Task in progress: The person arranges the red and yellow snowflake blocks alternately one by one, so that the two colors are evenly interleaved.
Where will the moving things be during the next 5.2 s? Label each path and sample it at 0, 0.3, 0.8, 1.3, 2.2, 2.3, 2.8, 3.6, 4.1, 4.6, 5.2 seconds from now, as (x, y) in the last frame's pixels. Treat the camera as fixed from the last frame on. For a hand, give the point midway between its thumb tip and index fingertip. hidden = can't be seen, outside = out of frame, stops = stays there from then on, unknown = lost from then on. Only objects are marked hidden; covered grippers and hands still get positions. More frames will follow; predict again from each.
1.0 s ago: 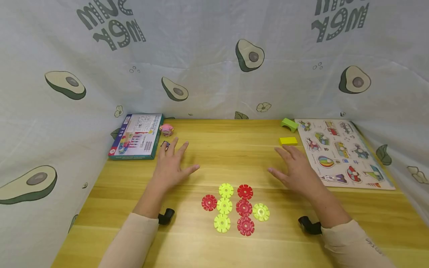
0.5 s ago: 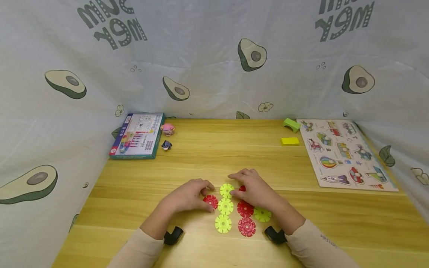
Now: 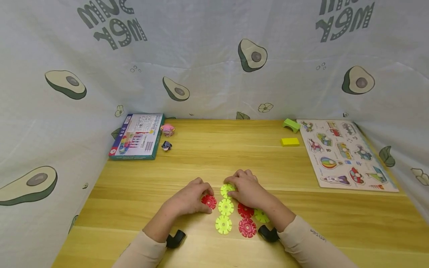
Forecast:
red snowflake block: (209, 202) (208, 200) (201, 178) (187, 158) (185, 157) (185, 157) (186, 157) hidden hidden hidden hidden
yellow snowflake block: (227, 191) (228, 193) (229, 189) (213, 165) (197, 157) stops
red snowflake block: (245, 192) (245, 192) (245, 192) (245, 192) (245, 192) (245, 192) (245, 192) (247, 193) (249, 193) (231, 173) (213, 158)
left hand: (220, 206) (219, 204) (211, 177) (195, 155) (193, 157) (193, 157) (197, 157) (209, 157) stops
right hand: (233, 191) (233, 194) (234, 189) (220, 163) (208, 157) (208, 157) (216, 158) (254, 193) (256, 195) (241, 172) (223, 156)

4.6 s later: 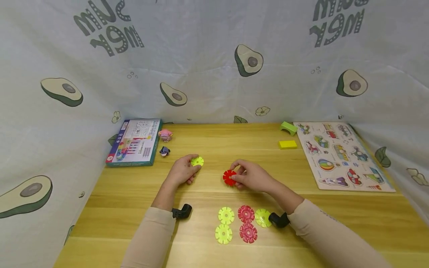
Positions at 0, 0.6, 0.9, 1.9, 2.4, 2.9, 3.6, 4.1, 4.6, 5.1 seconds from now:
red snowflake block: (230, 177) (212, 162) stops
yellow snowflake block: (226, 216) (226, 216) (226, 216) (226, 216) (227, 215) (227, 215) (228, 182) (226, 162) stops
left hand: (208, 162) (208, 161) (207, 161) (217, 163) stops
right hand: (240, 176) (221, 160) (220, 161) (229, 189) (233, 217) (234, 218) (234, 182) (233, 161) stops

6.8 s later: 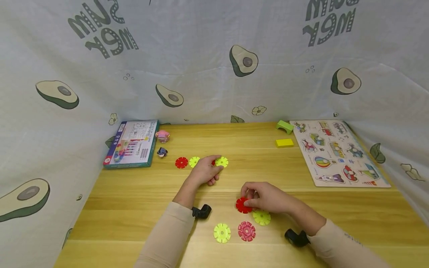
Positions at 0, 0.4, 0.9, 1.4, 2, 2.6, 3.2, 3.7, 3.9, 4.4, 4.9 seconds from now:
red snowflake block: (244, 205) (238, 176) (235, 161) stops
yellow snowflake block: (222, 233) (222, 233) (222, 233) (222, 233) (222, 233) (222, 232) (224, 236) (239, 198) (247, 178) (249, 162) (249, 162)
left hand: (231, 162) (231, 162) (230, 162) (230, 162) (232, 163) (244, 164) stops
right hand: (252, 203) (248, 174) (246, 159) (245, 160) (244, 185) (227, 237) (231, 236) (247, 196) (256, 175) (260, 160) (260, 163)

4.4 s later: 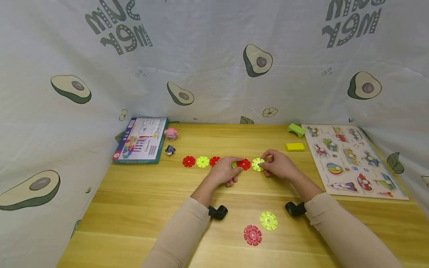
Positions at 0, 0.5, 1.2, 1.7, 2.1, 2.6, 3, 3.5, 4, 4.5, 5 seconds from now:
red snowflake block: (252, 235) (252, 235) (253, 236) (253, 235) (254, 239) (266, 200) (274, 169) stops
left hand: (252, 165) (253, 166) (268, 168) (271, 166) (270, 167) (270, 167) (271, 167) (270, 167) (272, 168) (284, 170) (284, 169)
right hand: (269, 163) (270, 166) (263, 225) (260, 238) (262, 239) (276, 200) (286, 167) (284, 165) (285, 172) (279, 215) (276, 223)

